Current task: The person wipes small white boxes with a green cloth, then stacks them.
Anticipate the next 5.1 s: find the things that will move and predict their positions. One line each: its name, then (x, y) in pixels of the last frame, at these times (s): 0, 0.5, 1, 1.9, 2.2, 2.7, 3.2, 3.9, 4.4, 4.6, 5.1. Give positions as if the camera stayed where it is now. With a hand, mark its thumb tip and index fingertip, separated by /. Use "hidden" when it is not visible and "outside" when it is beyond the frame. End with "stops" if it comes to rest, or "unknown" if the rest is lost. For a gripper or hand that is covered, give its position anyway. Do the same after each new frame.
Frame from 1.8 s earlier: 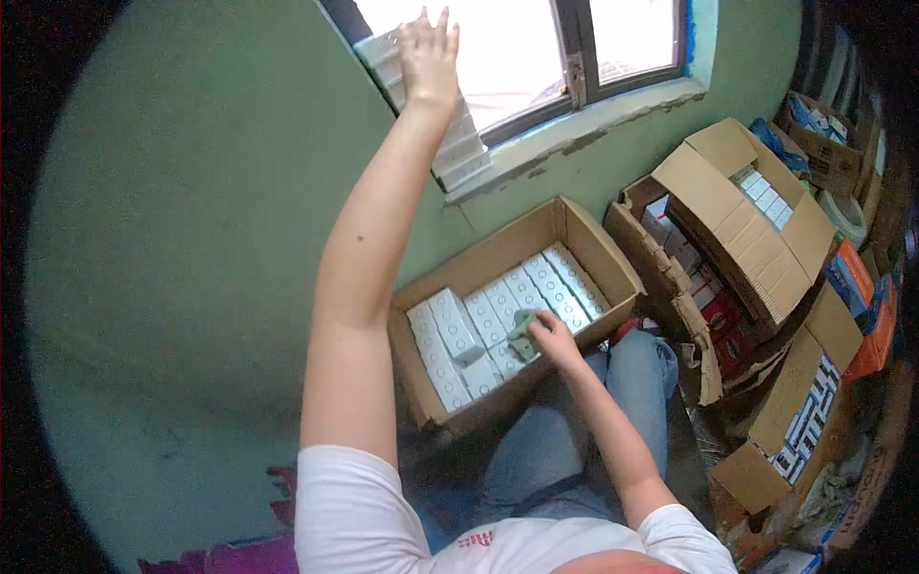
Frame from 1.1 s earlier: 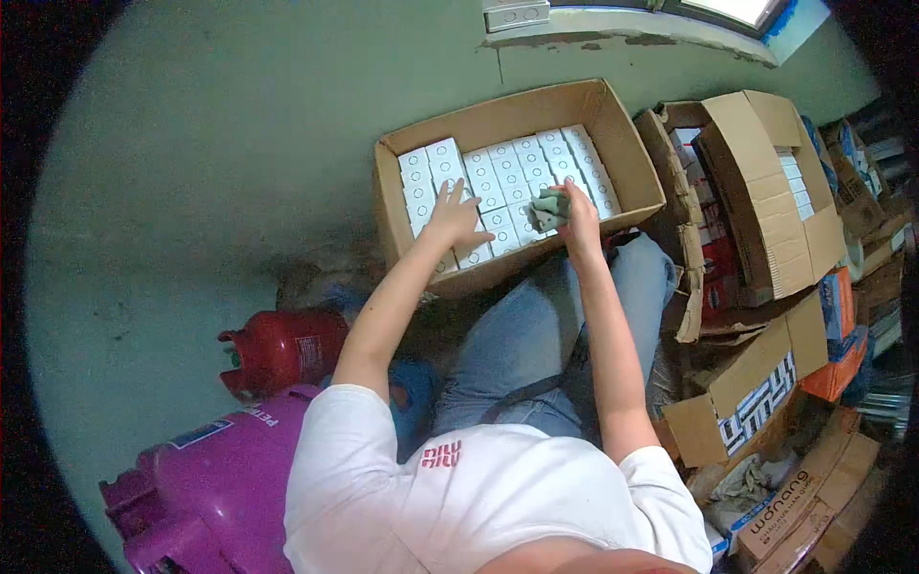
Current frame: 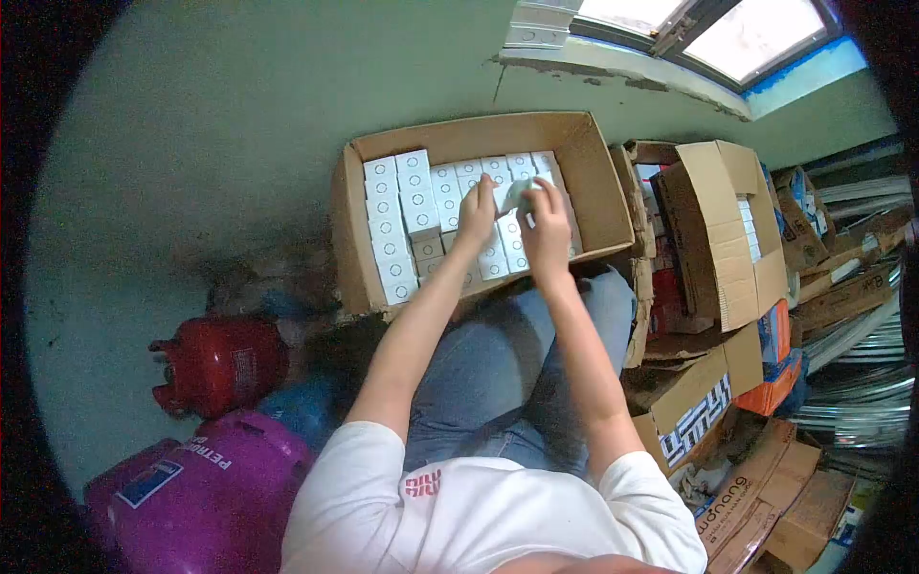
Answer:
green cloth: (521, 197) (512, 198) (518, 197) (545, 200) (542, 200) (544, 189) (574, 180) (523, 200) (523, 216) (516, 212) (515, 218)
small white box: (514, 194) (524, 187) (521, 190) (528, 197) (526, 201) (526, 196) (546, 185) (509, 215) (515, 216) (505, 215) (507, 225)
left hand: (482, 174)/(498, 196) (487, 169)/(496, 183) (476, 174)/(488, 191) (494, 176)/(496, 192) (496, 179)/(498, 200) (496, 173)/(506, 196) (523, 191)/(530, 182) (507, 192)/(521, 196) (511, 188)/(504, 215) (503, 183)/(500, 207) (496, 191)/(508, 202)
right hand: (524, 211)/(531, 194) (514, 226)/(512, 201) (520, 221)/(523, 197) (548, 215)/(552, 190) (550, 219)/(550, 195) (553, 213)/(549, 184) (575, 182)/(581, 167) (529, 219)/(528, 194) (532, 225)/(534, 206) (523, 225)/(519, 204) (519, 224)/(511, 207)

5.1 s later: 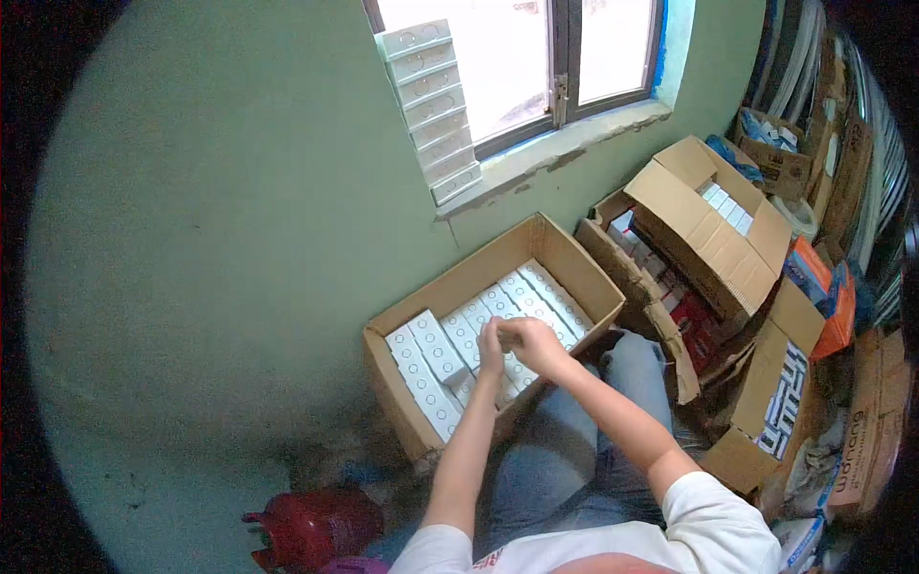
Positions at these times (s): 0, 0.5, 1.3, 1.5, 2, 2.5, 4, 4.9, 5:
green cloth: (507, 337) (507, 332) (523, 316) (516, 331) (520, 314) (514, 308) (506, 340) (516, 324) (523, 316)
small white box: (507, 344) (506, 339) (516, 335) (516, 348) (512, 326) (507, 315) (513, 325) (512, 342) (511, 337)
left hand: (490, 320)/(505, 323) (487, 317)/(501, 322) (524, 333)/(522, 318) (500, 321)/(512, 323) (464, 317)/(481, 328) (455, 316)/(478, 325) (464, 312)/(486, 332) (508, 327)/(514, 325) (492, 320)/(504, 326)
right hand: (512, 340)/(500, 330) (516, 334)/(507, 322) (531, 316)/(529, 304) (527, 332)/(522, 318) (530, 319)/(525, 309) (522, 319)/(517, 307) (518, 351)/(511, 335) (523, 325)/(520, 314) (525, 323)/(522, 312)

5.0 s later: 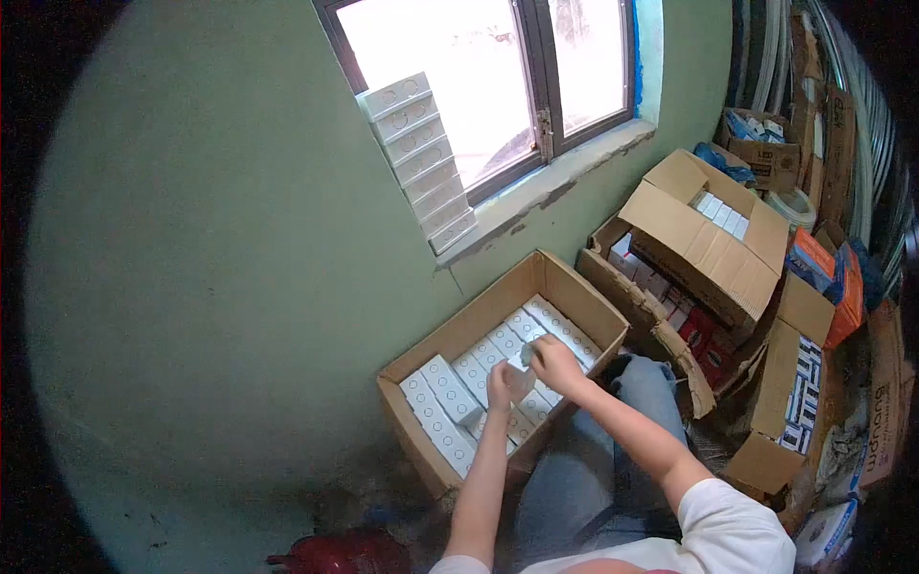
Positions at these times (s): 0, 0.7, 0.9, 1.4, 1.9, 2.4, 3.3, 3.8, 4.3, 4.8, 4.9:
green cloth: (528, 353) (516, 370) (529, 354) (525, 356) (529, 351) (537, 358) (528, 355) (512, 353) (513, 355) (509, 371) (505, 376)
small white box: (520, 375) (515, 376) (517, 372) (518, 375) (528, 374) (543, 377) (517, 370) (506, 369) (506, 369) (511, 370) (514, 364)
left hand: (499, 360)/(512, 364) (486, 358)/(517, 367) (475, 359)/(508, 362) (478, 357)/(509, 367) (506, 353)/(505, 364) (534, 380)/(533, 365) (481, 365)/(506, 368) (471, 370)/(492, 369) (475, 362)/(495, 369) stops
right hand: (531, 360)/(528, 350) (525, 368)/(526, 361) (533, 357)/(535, 353) (530, 361)/(532, 352) (535, 353)/(535, 342) (540, 357)/(539, 347) (532, 357)/(532, 349) (518, 363)/(514, 353) (520, 360)/(519, 354) (518, 376)/(514, 368) (517, 380)/(514, 372)

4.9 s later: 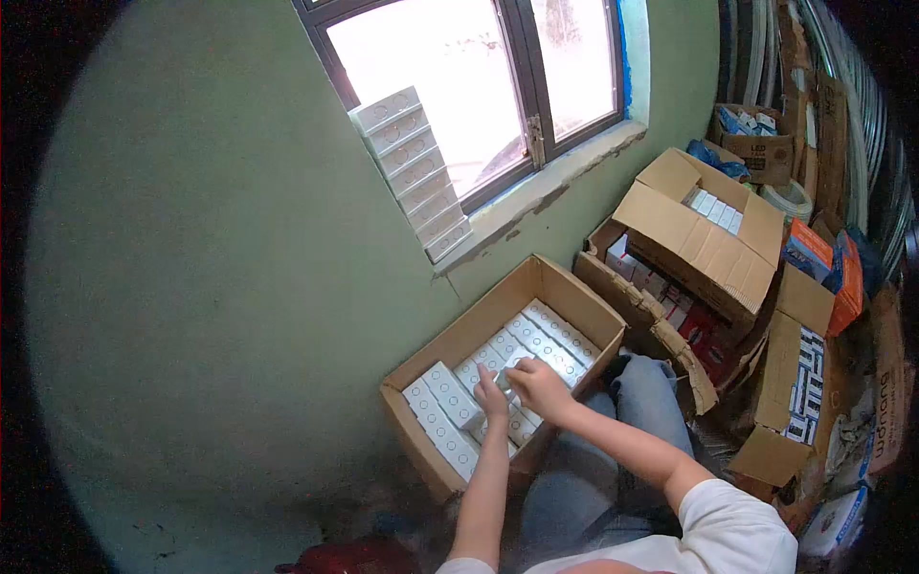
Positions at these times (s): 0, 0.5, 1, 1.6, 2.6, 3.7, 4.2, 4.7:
green cloth: (504, 379) (498, 382) (550, 371) (552, 366) (533, 381) (546, 360) (541, 374) (531, 372)
small white box: (514, 367) (507, 366) (512, 372) (532, 364) (534, 360) (539, 363) stops
left hand: (477, 368)/(494, 374) (470, 371)/(489, 371) (469, 371)/(490, 370) (536, 367)/(519, 366) (532, 383)/(513, 354) stops
right hand: (516, 383)/(513, 375) (511, 386)/(504, 375) (534, 350)/(533, 355) (537, 348)/(542, 353) (541, 393)/(539, 385) (556, 366)/(551, 354) (535, 368)/(547, 356) (526, 379)/(535, 373)

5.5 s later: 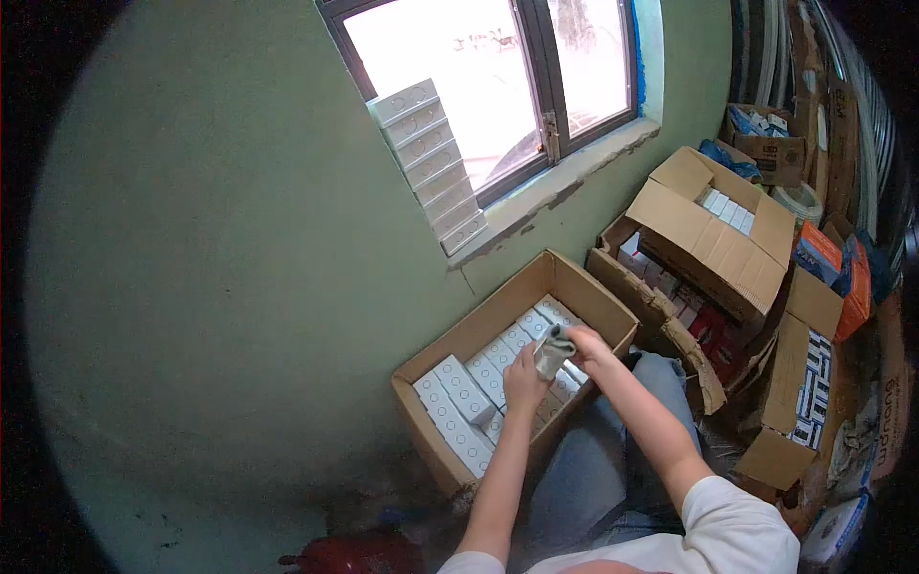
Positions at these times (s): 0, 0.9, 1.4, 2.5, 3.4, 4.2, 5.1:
green cloth: (559, 344) (566, 351) (556, 369) (547, 341) (558, 339) (549, 366) (612, 334)
small white box: (551, 354) (562, 359) (562, 362) (546, 352) (549, 350) (555, 352) (516, 283)
left hand: (553, 373)/(536, 345) (564, 381)/(550, 352) (553, 385)/(544, 357) (555, 371)/(528, 347) (560, 371)/(529, 351) (555, 377)/(537, 349) (525, 302)/(476, 277)
right hand: (560, 331)/(558, 330) (567, 349)/(575, 340) (566, 381)/(554, 371) (557, 337)/(555, 322) (567, 343)/(568, 327) (560, 376)/(550, 366) (622, 323)/(603, 325)

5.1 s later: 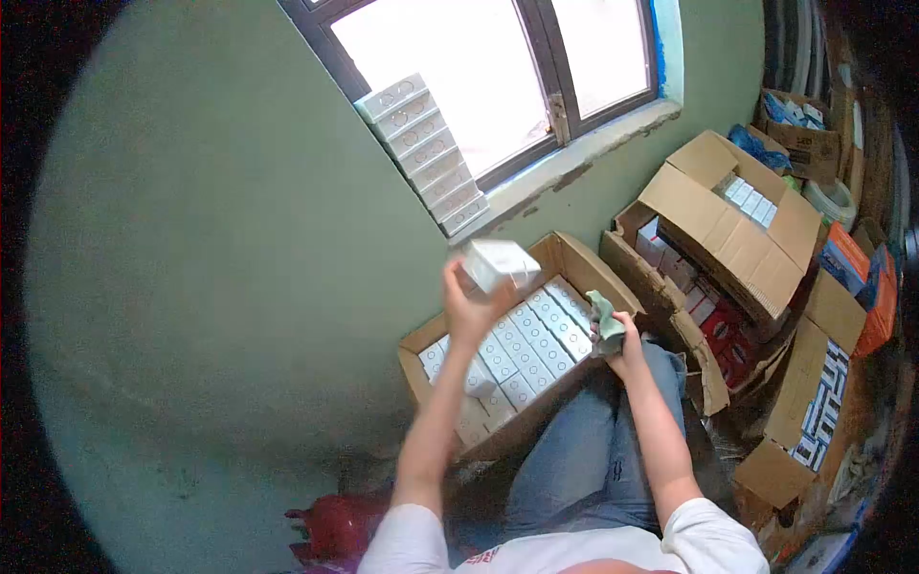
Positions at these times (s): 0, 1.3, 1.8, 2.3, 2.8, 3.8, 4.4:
green cloth: (605, 321) (593, 321) (589, 319) (604, 335) (632, 344) (522, 323) (526, 317)
small white box: (500, 267) (385, 73) hidden hidden hidden hidden hidden
small white box: (478, 379) (478, 379) (474, 373) (472, 372) (530, 334) (536, 308) (538, 310)
left hand: (507, 285)/(462, 260) (399, 60)/(384, 65) (474, 377)/(474, 358) (485, 384)/(472, 367) (533, 361)/(511, 345) (539, 337)/(519, 322) (540, 337)/(519, 318)
right hand: (615, 312)/(597, 311) (603, 309)/(588, 310) (598, 322)/(592, 303) (616, 313)/(601, 312) (625, 341)/(632, 316) (534, 328)/(522, 309) (543, 318)/(519, 306)

